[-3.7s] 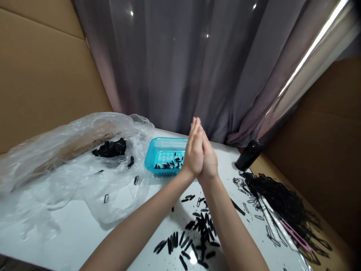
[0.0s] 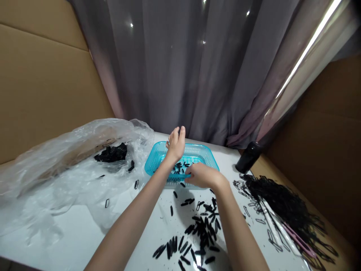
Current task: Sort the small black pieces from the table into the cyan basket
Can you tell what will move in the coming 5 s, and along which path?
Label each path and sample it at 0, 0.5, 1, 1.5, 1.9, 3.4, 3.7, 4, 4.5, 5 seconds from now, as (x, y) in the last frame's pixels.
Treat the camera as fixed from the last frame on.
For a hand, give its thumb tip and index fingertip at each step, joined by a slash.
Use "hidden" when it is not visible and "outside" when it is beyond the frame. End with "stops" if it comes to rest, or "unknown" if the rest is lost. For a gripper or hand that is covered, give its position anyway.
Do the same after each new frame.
small black piece: (175, 194) (177, 192) (178, 189) (180, 187) (204, 157) hidden hidden hidden hidden hidden
small black piece: hidden hidden hidden (189, 200) (189, 200) (189, 200) (189, 200) (189, 200) (189, 200) (198, 194)
left hand: (184, 128)/(182, 126) (189, 130)/(193, 137) (192, 131)/(197, 140) (198, 138)/(197, 147) (196, 159)/(193, 166) (189, 172)/(188, 173) (192, 173)/(190, 174) (192, 146)/(193, 146) (194, 201)/(191, 199) (195, 203)/(195, 194)
right hand: (186, 178)/(188, 180) (173, 197)/(175, 191) unknown

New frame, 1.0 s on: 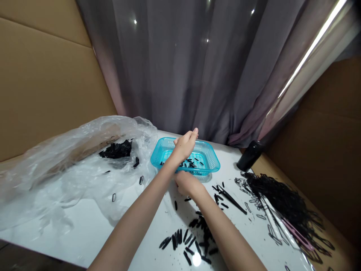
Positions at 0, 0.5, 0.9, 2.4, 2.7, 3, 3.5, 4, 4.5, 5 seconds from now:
small black piece: (182, 185) (184, 182) (209, 153) hidden hidden hidden hidden hidden hidden hidden
small black piece: hidden (192, 196) (192, 196) (192, 196) (192, 196) (192, 196) (192, 196) (201, 190) (203, 184) (205, 175)
left hand: (196, 129)/(200, 138) (202, 136)/(201, 144) (200, 156)/(197, 163) (193, 168)/(192, 169) (196, 170)/(194, 170) (197, 144)/(197, 143) (197, 196)/(194, 195) (199, 198)/(199, 190) (201, 191)/(205, 184) (205, 187)/(206, 173)

